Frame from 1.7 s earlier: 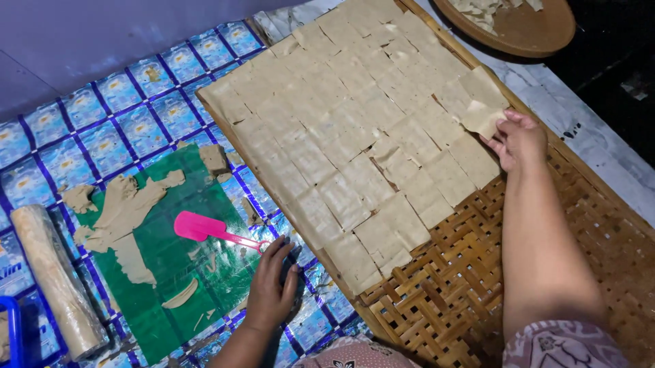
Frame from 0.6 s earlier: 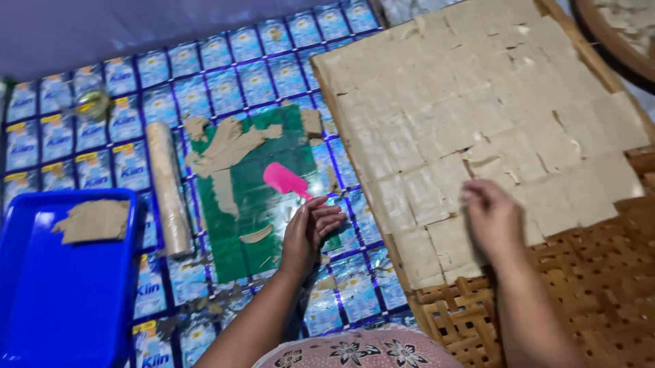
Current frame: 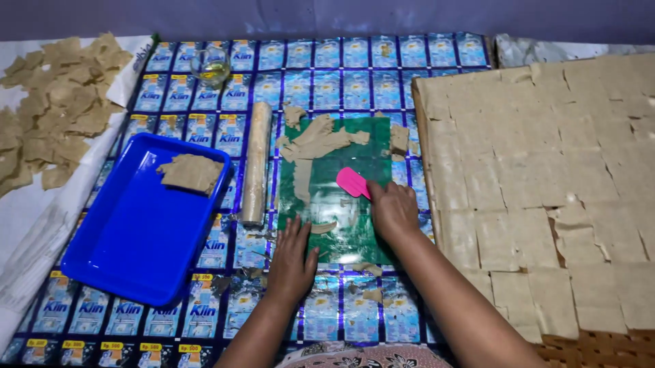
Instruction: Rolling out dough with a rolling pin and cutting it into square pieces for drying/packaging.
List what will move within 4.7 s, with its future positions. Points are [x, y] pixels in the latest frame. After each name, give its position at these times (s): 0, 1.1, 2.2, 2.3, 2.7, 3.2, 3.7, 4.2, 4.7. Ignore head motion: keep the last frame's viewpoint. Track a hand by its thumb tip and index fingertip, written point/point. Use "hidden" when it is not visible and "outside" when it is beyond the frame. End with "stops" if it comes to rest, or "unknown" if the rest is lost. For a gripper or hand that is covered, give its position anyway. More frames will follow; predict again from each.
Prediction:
pink plastic spatula: [363, 190] [362, 170] [340, 137] [342, 148] [336, 156] [349, 206] [328, 213] stops
plastic-wrapped rolling pin: [256, 164] [256, 164] [256, 164] [256, 164] [256, 164] [257, 161] [324, 152] stops
large piece of tan dough: [315, 144] [304, 130] [294, 120] [293, 114] [297, 116] [266, 93] stops
left hand: [317, 250]/[310, 223] [301, 163]/[293, 139] [309, 158]/[314, 137] [307, 167]/[316, 145] [316, 172]/[317, 144] [270, 194]/[246, 164] [303, 168]/[307, 141] [310, 145]/[308, 127] [299, 140]/[295, 123]
right hand: [373, 202]/[371, 185] [368, 183]/[368, 178] [362, 153]/[351, 143] [365, 167]/[354, 155] [357, 189]/[344, 165] [367, 225]/[366, 206] [335, 132]/[348, 135] [350, 139]/[353, 120] [338, 143]/[354, 120]

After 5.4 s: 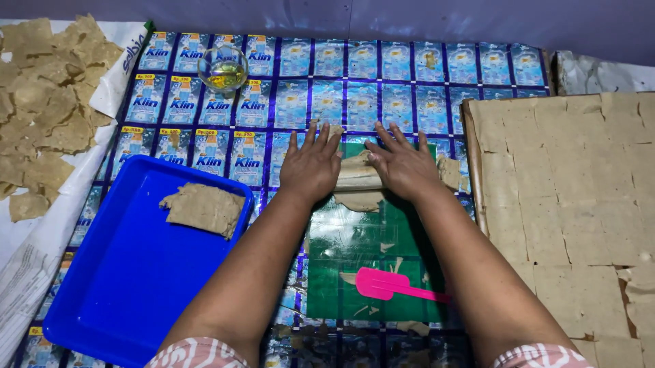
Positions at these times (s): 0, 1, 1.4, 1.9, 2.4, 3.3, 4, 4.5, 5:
plastic-wrapped rolling pin: [359, 177] [358, 178] [357, 189] [359, 189] [356, 209] [353, 199] [348, 243] [350, 198] [359, 214]
left hand: [340, 153]/[338, 134] [335, 157]/[330, 153] [331, 169]/[325, 149] [325, 159]/[324, 125] [324, 189]/[319, 158] [322, 171]/[319, 144] [326, 215]/[320, 187] [327, 146]/[311, 123] [357, 265]/[354, 234]
right hand: [372, 157]/[366, 143] [388, 149]/[400, 143] [393, 172]/[402, 148] [379, 169]/[393, 137] [380, 189]/[396, 163] [379, 169]/[387, 148] [374, 216]/[394, 187] [374, 150]/[385, 125] [395, 244]/[407, 221]

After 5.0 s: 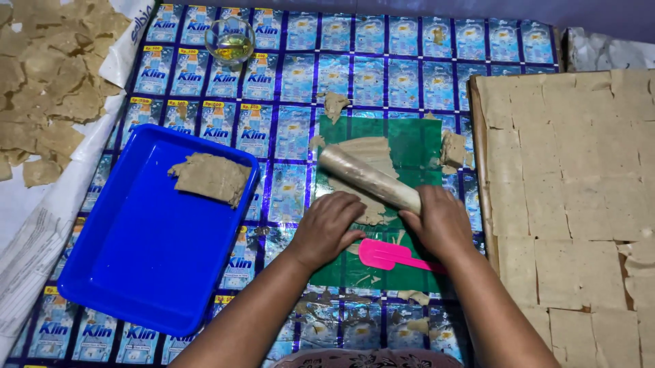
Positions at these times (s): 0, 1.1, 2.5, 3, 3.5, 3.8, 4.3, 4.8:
plastic-wrapped rolling pin: [372, 181] [368, 187] [361, 178] [363, 216] [363, 190] [367, 167] [358, 199] [374, 211]
left hand: [368, 234]/[365, 204] [344, 159]/[341, 137] [337, 160]/[335, 136] [333, 231]/[333, 200] [342, 162]/[332, 137] [338, 123]/[323, 95] [337, 196]/[333, 170] [333, 213]/[337, 189]
right hand: [405, 218]/[418, 195] [391, 174]/[398, 152] [382, 160]/[393, 135] [383, 238]/[402, 201] [381, 164]/[391, 140] [384, 118]/[404, 94] [378, 189]/[386, 161] [382, 264]/[402, 234]

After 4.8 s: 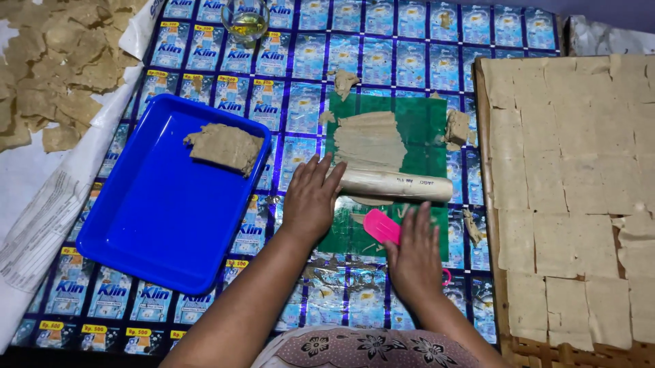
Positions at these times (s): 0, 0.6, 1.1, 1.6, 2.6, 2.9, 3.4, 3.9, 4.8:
plastic-wrapped rolling pin: [381, 184] [372, 187] [369, 196] [363, 140] [366, 155] [369, 169] [365, 123] [361, 158] [355, 130]
left hand: [340, 186]/[345, 162] [342, 174]/[338, 151] [341, 194]/[334, 163] [336, 81]/[316, 50] [338, 124]/[327, 99] [338, 161]/[330, 132] [335, 67]/[319, 42] [336, 135]/[332, 112] [330, 143]/[317, 101]
right hand: [386, 238]/[407, 209] [394, 185]/[412, 155] [388, 212]/[411, 178] [393, 97]/[408, 77] [392, 135]/[403, 110] [391, 173]/[413, 139] [391, 75]/[405, 57] [386, 148]/[394, 119] [394, 128]/[394, 105]

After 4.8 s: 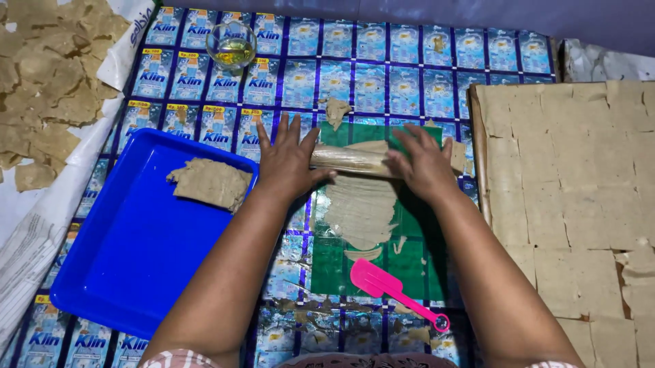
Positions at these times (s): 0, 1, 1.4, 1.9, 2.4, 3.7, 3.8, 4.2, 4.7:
pink plastic spatula: [390, 287] [390, 287] [390, 287] [390, 287] [390, 287] [390, 287] [390, 287] [383, 277] [457, 223]
plastic-wrapped rolling pin: [355, 160] [345, 221] [345, 223] [359, 155] [354, 193] [359, 183] [358, 192] [346, 184] [305, 178]
left hand: [330, 174]/[316, 132] [330, 245]/[330, 214] [331, 252]/[324, 218] [346, 110]/[331, 82] [339, 198]/[336, 167] [350, 180]/[343, 151] [344, 206]/[340, 176] [326, 214]/[308, 200] [291, 214]/[280, 202]
right hand: [395, 158]/[394, 134] [381, 247]/[399, 211] [386, 257]/[403, 221] [398, 104]/[413, 85] [388, 189]/[401, 158] [389, 175]/[407, 147] [389, 204]/[405, 173] [383, 289]/[389, 259] [446, 223]/[440, 218]

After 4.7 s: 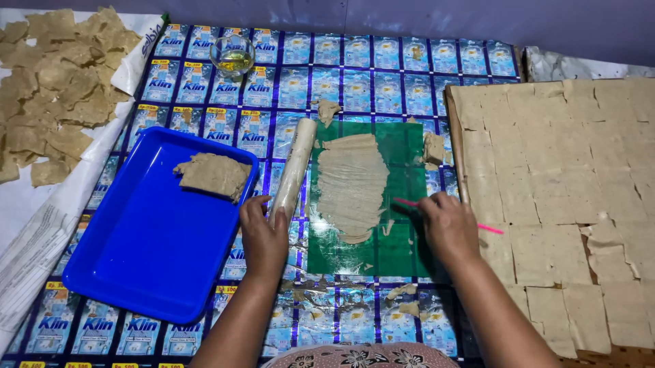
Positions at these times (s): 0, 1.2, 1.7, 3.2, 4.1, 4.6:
pink plastic spatula: [435, 211] [379, 163] [359, 165] [350, 226] [356, 278] [430, 168]
plastic-wrapped rolling pin: [292, 176] [275, 178] stops
left hand: [279, 211]/[268, 200] [284, 233]/[292, 214] [286, 233]/[292, 214] [286, 234]/[292, 215] [294, 234]/[298, 219] [294, 235]/[298, 220]
right hand: [427, 216]/[421, 212] [377, 167]/[372, 167] [356, 173]/[355, 169] [349, 225]/[348, 224] [359, 268]/[351, 268] [439, 174]/[425, 171]

